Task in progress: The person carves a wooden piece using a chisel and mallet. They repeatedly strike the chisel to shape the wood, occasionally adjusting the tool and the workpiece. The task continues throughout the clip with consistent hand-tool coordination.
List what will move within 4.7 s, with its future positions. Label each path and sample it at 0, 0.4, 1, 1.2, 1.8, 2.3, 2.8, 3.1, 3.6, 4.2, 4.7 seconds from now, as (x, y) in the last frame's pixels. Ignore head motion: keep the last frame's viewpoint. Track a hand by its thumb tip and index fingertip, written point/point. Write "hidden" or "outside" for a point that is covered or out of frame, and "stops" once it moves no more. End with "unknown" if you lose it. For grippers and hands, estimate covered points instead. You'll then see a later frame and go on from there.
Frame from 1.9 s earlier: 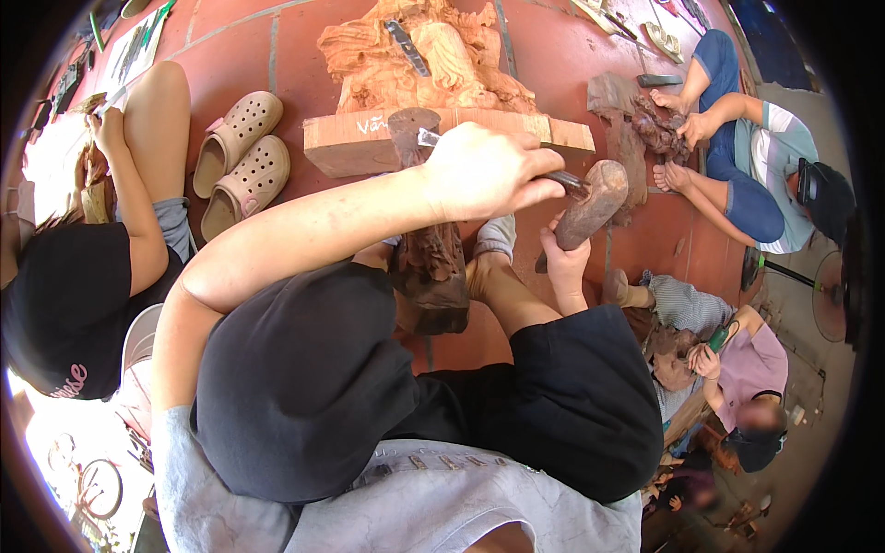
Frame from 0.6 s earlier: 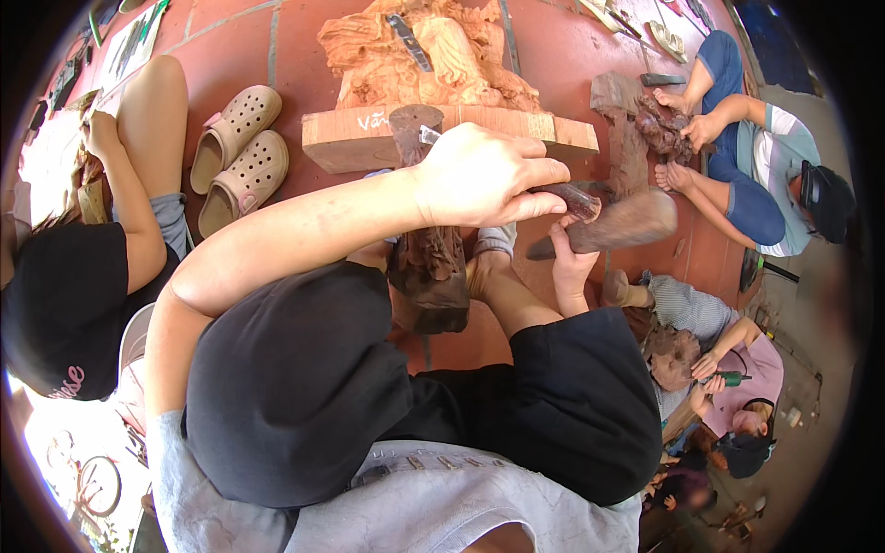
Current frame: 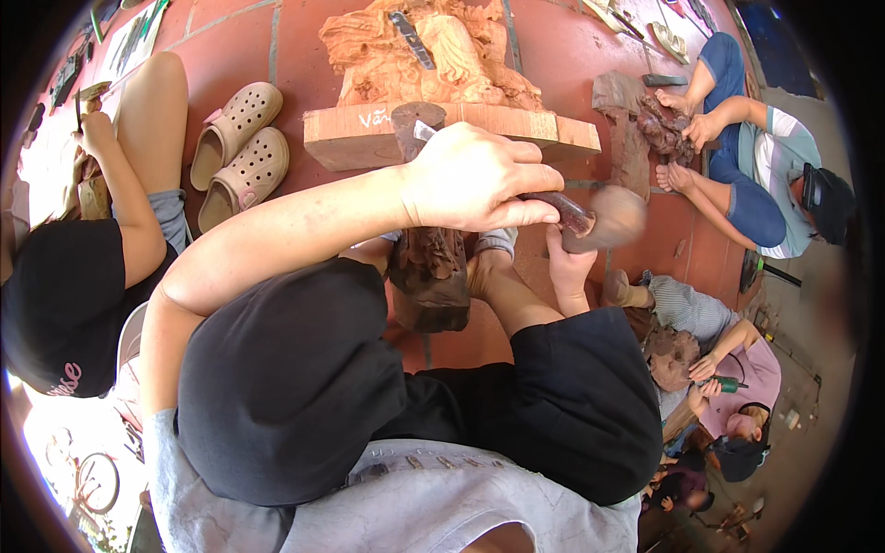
wood-handled metal chisel: (509, 177) (517, 177) (516, 176) (513, 175) (505, 185) (511, 193) (506, 186) (506, 188) (504, 189) stops
wooden club mallet: (600, 224) (616, 228) (608, 231) (614, 237) (603, 239) (624, 246) (614, 244) (617, 256) (619, 257) (643, 261) (617, 272)
left hand: (548, 221)/(551, 183) (566, 224)/(556, 186) (559, 224)/(555, 185) (557, 220)/(555, 185) (544, 235)/(550, 196) (553, 244)/(544, 204) (547, 236)/(545, 198) (543, 235)/(543, 199) (538, 240)/(542, 202) (543, 250)/(538, 205) (534, 255)/(532, 209)
right hand: (546, 228)/(562, 216) (559, 224)/(575, 212) (555, 226)/(567, 215) (557, 224)/(568, 215) (559, 228)/(579, 217) (563, 227)/(590, 214) (558, 230)/(584, 214) (559, 228)/(585, 214) (563, 225)/(587, 213) (581, 226)/(606, 214) (567, 226)/(588, 214)

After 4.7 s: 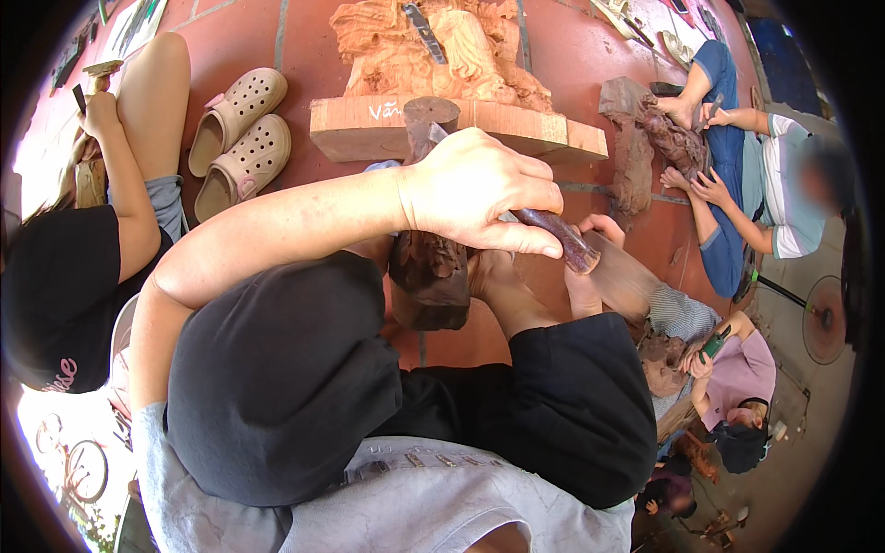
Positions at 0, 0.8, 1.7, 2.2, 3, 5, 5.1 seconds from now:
wood-handled metal chisel: (514, 196) (511, 201) (499, 204) (492, 212) (468, 219) (506, 136) (507, 136)
wooden club mallet: (618, 276) (619, 256) (603, 267) (620, 278) (580, 279) (583, 214) (582, 214)
left hand: (544, 258)/(545, 212) (544, 264)/(539, 217) (527, 263)/(514, 214) (518, 279)/(502, 225) (501, 285)/(475, 236) (551, 144)/(553, 121) (550, 144)/(552, 121)
right hand: (571, 228)/(593, 218) (572, 228)/(596, 216) (579, 223)/(603, 216) (580, 226)/(609, 216) (564, 232)/(584, 224) (551, 234)/(561, 206) (549, 235)/(559, 206)

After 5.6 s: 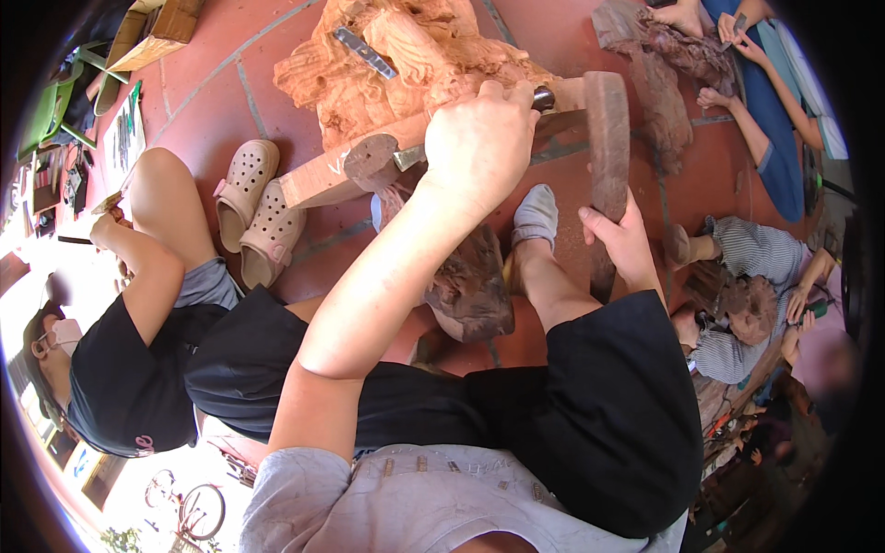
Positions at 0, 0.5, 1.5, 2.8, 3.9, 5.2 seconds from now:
wood-handled metal chisel: (478, 127) (481, 126) (487, 133) (482, 130) (486, 141) (493, 154)
wooden club mallet: (608, 177) (601, 173) (605, 172) (618, 165) (635, 174) (629, 179)
left hand: (529, 119)/(521, 88) (532, 105)/(521, 75) (552, 125)/(550, 82) (549, 117)/(544, 76) (556, 136)/(554, 97) (566, 160)/(558, 124)
right hand: (579, 214)/(586, 175) (577, 208)/(586, 183) (578, 220)/(588, 187) (581, 212)/(591, 169) (590, 212)/(604, 171) (586, 218)/(602, 177)

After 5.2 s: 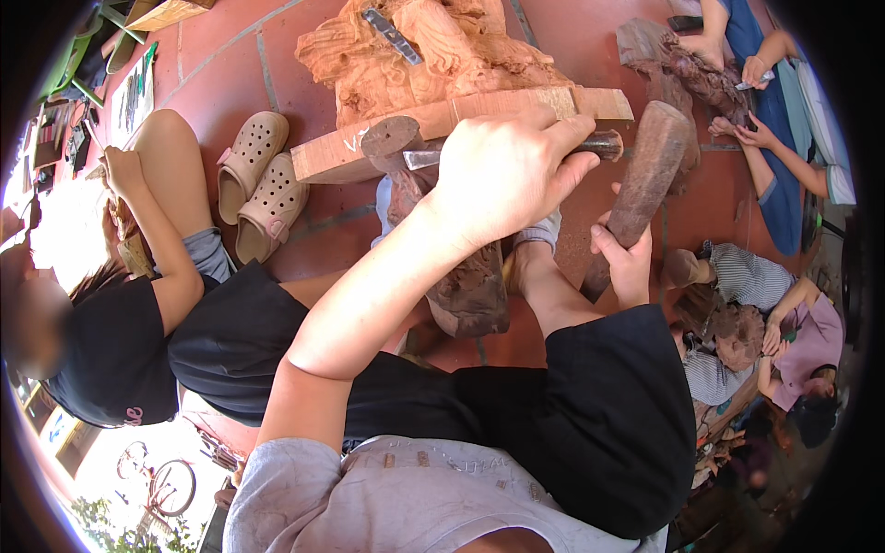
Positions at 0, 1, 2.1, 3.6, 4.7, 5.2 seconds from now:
wood-handled metal chisel: (514, 151) (511, 170) (508, 152) (481, 213) (367, 242) (401, 244)
wooden club mallet: (639, 194) (620, 198) (606, 199) (613, 238) (520, 387) (520, 387)
left hand: (585, 166)/(582, 130) (584, 188)/(580, 147) (581, 170)/(575, 133) (538, 211)/(529, 175) (377, 209)/(397, 213) (415, 205)/(417, 216)
right hand: (593, 227)/(612, 188) (579, 237)/(596, 215) (576, 239)/(591, 206) (572, 242)/(589, 227) (791, 311)/(802, 285) (511, 295)/(517, 271)

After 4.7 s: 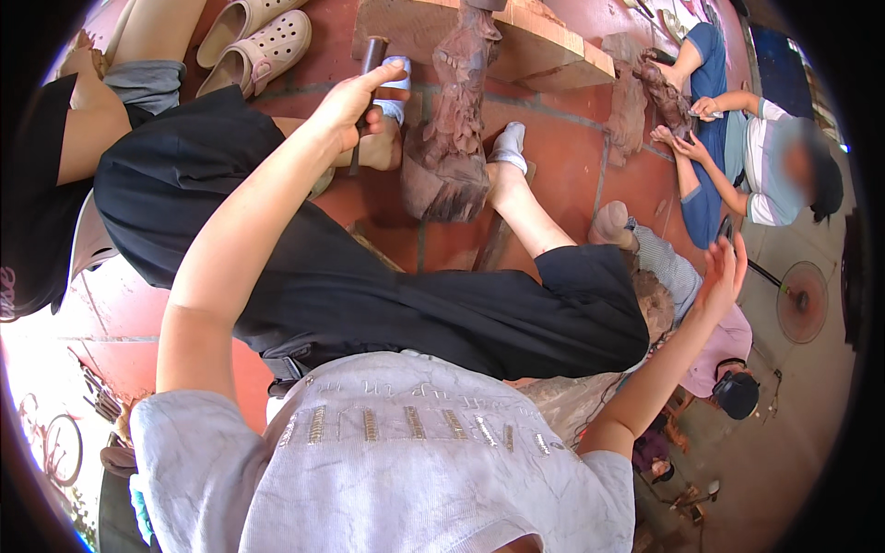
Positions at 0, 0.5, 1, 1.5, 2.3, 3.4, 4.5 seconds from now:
wood-handled metal chisel: (366, 94) (394, 109) (403, 116) (395, 105) (389, 101) (390, 105) (399, 103)
dark brown carved wooden statue: (454, 122) (452, 119) (450, 113) (453, 112) (451, 107) (460, 104) (460, 120)
left hand: (400, 60)/(403, 79) (427, 74)/(417, 89) (427, 78)/(421, 101) (435, 82)/(415, 102) (420, 98)/(405, 102) (430, 98)/(414, 110) (434, 89)/(419, 102)
right hand: (721, 244)/(728, 231) (479, 189)/(476, 181) (472, 179)/(465, 168) (483, 171)/(458, 164) (486, 138)/(496, 123) (502, 130)/(484, 126) (474, 161)/(474, 149)

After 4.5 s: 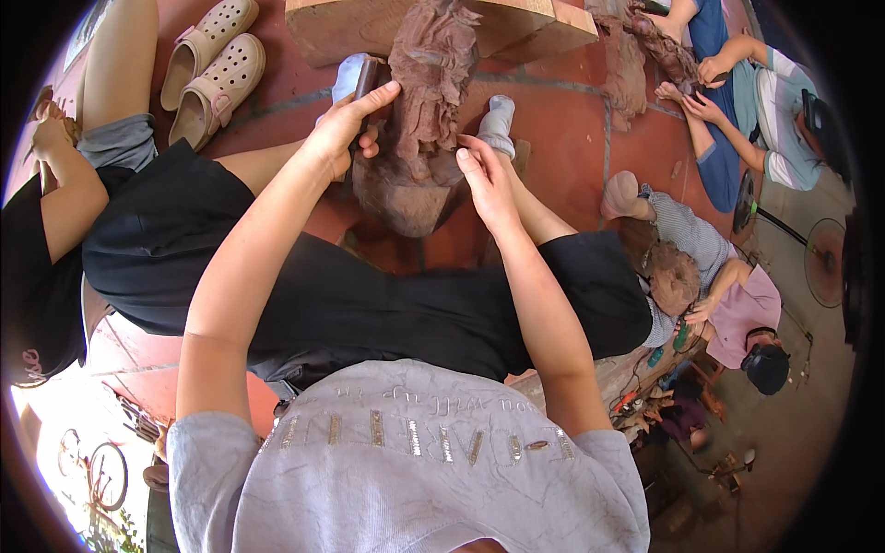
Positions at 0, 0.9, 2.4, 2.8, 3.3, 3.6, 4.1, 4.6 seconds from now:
wood-handled metal chisel: (362, 108) (351, 106) (345, 115) (368, 119) (474, 168) (485, 211) (491, 235) (474, 235)
wooden club mallet: (509, 200) hidden (615, 124) (602, 117) (564, 148) (598, 92) (640, 176) (594, 186)
dark brown carved wooden statue: (423, 118) (417, 99) stops
left hand: (394, 87)/(386, 101) (376, 92)/(378, 102) (376, 105)/(380, 104) (368, 85)/(395, 103) (513, 162)/(516, 154) (532, 227)/(527, 198) (536, 291)/(548, 266) (531, 310)/(497, 283)
right hand: (458, 154)/(459, 140) (429, 176)/(454, 126) (596, 109)/(608, 112) (638, 113)/(658, 116) (520, 130)/(536, 115) (568, 125)/(581, 122) (619, 176)/(640, 170) (598, 167)/(617, 166)

